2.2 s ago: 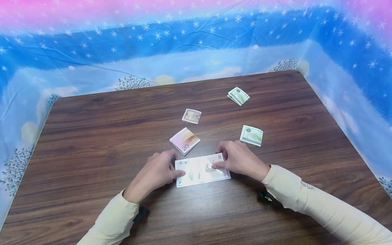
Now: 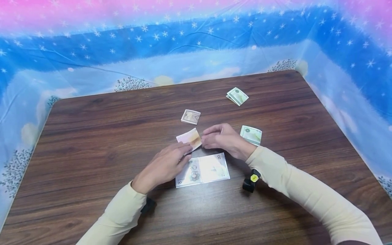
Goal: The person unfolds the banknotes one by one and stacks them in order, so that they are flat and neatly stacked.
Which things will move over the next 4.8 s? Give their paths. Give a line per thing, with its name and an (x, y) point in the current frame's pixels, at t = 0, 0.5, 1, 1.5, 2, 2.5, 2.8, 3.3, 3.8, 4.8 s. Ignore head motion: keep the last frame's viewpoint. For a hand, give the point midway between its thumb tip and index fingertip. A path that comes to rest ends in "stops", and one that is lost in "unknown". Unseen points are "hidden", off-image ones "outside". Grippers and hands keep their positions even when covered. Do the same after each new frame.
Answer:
pinkish 20 banknote: (189, 140) (193, 139) (193, 137) (191, 141) (193, 141) (194, 141) (195, 144) (198, 146) (199, 150) (200, 170)
left hand: (189, 151) (190, 148) (177, 137) (179, 142) (185, 139) (189, 140) (183, 142) (177, 145) (177, 149) (180, 164)
right hand: (199, 137) (199, 138) (201, 135) (200, 141) (194, 141) (191, 146) (200, 145) (208, 144) (210, 147) (212, 160)

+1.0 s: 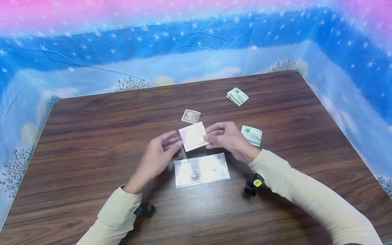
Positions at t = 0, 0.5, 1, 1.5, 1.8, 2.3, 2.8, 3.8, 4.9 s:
pinkish 20 banknote: (194, 137) (191, 141) (193, 140) (194, 141) (195, 144) (198, 146) (199, 150) (201, 169) (202, 172)
left hand: (178, 137) (180, 142) (185, 139) (189, 140) (184, 142) (178, 145) (177, 149) (180, 163) (175, 154)
right hand: (201, 135) (200, 141) (195, 141) (192, 146) (200, 145) (208, 144) (210, 147) (213, 160) (244, 133)

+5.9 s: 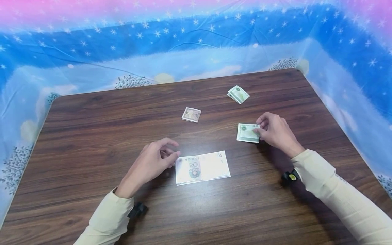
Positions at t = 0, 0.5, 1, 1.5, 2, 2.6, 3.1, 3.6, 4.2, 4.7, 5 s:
green banknote: (248, 133) (227, 138) (205, 151) (202, 147) (200, 147) (204, 149) (200, 156) (201, 167) stops
left hand: (177, 149) (187, 147) (192, 149) (193, 144) (195, 145) (185, 145) (181, 152) (183, 162) (182, 164) (177, 150) (175, 149)
right hand: (250, 127) (229, 132) (209, 143) (201, 144) (196, 148) (209, 145) (212, 148) (211, 158) (212, 157) (225, 125) (237, 107)

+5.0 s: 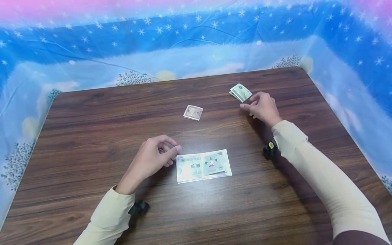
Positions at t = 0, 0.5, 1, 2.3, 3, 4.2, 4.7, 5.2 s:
green banknote: (241, 93) (240, 94) (237, 94) (201, 141) (200, 138) (201, 142) (200, 146) (203, 162)
left hand: (176, 147) (176, 147) (177, 147) (187, 141) (196, 139) (183, 138) (182, 143) (187, 158)
right hand: (240, 105) (240, 98) (241, 96) (207, 136) (195, 143) (208, 139) (209, 142) (210, 154)

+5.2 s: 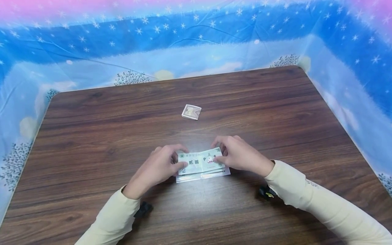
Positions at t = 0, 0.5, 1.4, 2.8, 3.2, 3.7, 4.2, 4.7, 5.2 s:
small brown banknote: (191, 112) (191, 112) (191, 112) (191, 112) (193, 113) (189, 130) (185, 137) (188, 135) (189, 137)
left hand: (186, 157) (183, 160) (184, 158) (175, 140) (173, 137) (174, 132) (177, 136) (183, 135) (184, 136)
right hand: (209, 153) (210, 156) (211, 155) (193, 113) (196, 112) (193, 126) (191, 133) (185, 137) (186, 140)

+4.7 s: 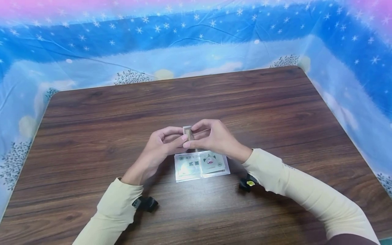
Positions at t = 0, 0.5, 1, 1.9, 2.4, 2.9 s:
small brown banknote: (188, 135) (189, 136) (192, 138) (197, 146) (201, 160) (200, 161)
left hand: (183, 134) (184, 136) (182, 137) (184, 144) (188, 155) (187, 158)
right hand: (185, 137) (186, 139) (197, 135) (205, 142) (208, 152) (207, 156)

